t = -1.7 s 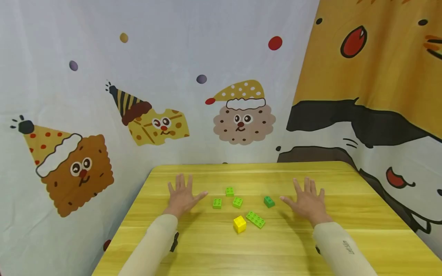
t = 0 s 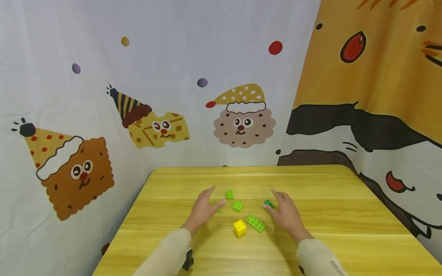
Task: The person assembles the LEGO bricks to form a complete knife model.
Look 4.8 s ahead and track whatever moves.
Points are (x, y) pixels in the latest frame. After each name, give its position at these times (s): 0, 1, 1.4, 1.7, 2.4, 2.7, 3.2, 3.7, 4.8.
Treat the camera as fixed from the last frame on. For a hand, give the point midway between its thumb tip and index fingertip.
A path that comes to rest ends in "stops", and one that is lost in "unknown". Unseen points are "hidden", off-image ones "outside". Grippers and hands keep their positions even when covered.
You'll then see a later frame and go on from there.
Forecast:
long lime green brick: (256, 223) (256, 223) (256, 223) (254, 223) (256, 223) (256, 222) (257, 218) (253, 210) (242, 216)
left hand: (221, 194) (233, 209) (236, 218) (239, 224) (240, 229) (240, 228) (241, 226) stops
right hand: (270, 198) (261, 212) (262, 216) (262, 219) (260, 228) (260, 229) (263, 222) (258, 214) (247, 219)

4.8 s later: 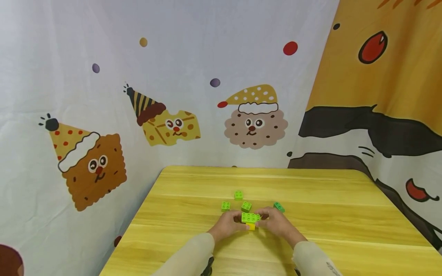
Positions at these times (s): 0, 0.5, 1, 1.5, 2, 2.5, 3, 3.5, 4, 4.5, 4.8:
left hand: (250, 226) (250, 225) (251, 225) (251, 225) (247, 219) (247, 219) (248, 219) (239, 213) (225, 206) stops

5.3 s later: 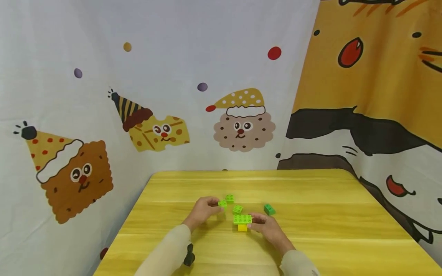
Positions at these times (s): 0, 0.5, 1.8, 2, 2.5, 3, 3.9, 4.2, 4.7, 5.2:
small lime green square brick: (222, 204) (236, 204) (242, 215) stops
left hand: (224, 207) (235, 207) (244, 217) (244, 217) (245, 219) (244, 216) (227, 197) stops

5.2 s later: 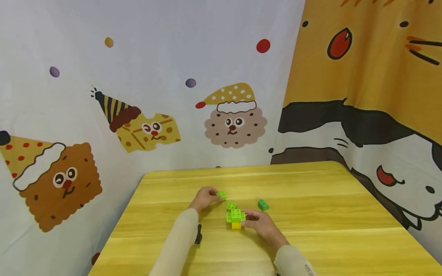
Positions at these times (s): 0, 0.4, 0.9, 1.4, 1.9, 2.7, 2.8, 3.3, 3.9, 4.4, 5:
small lime green square brick: (222, 195) (221, 193) (221, 194) (220, 192) (225, 200) (233, 207) (233, 207) (235, 209) stops
left hand: (222, 196) (220, 193) (221, 194) (221, 194) (226, 202) (234, 208) (234, 209) (237, 211) stops

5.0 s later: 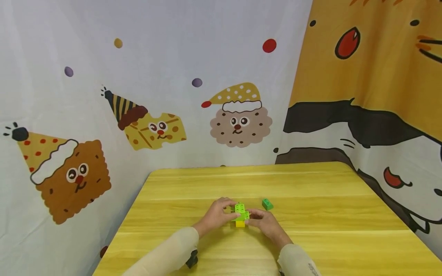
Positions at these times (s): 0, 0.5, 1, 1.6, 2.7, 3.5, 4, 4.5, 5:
small lime green square brick: (235, 204) (235, 204) (235, 204) (236, 203) (231, 199) (228, 193) (235, 199) (239, 203) (238, 204)
left hand: (242, 211) (232, 199) (229, 199) (236, 204) (231, 202) (229, 194) (236, 199) (239, 204) (240, 204)

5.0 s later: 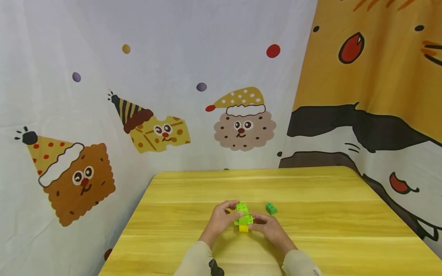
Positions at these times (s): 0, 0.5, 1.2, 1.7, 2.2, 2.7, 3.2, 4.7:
left hand: (243, 207) (245, 208) (245, 210) (246, 210) (248, 211) (248, 211) (248, 211) (239, 221)
right hand: (250, 222) (250, 222) (250, 221) (250, 221) (250, 222) (251, 221) (256, 220) (272, 206)

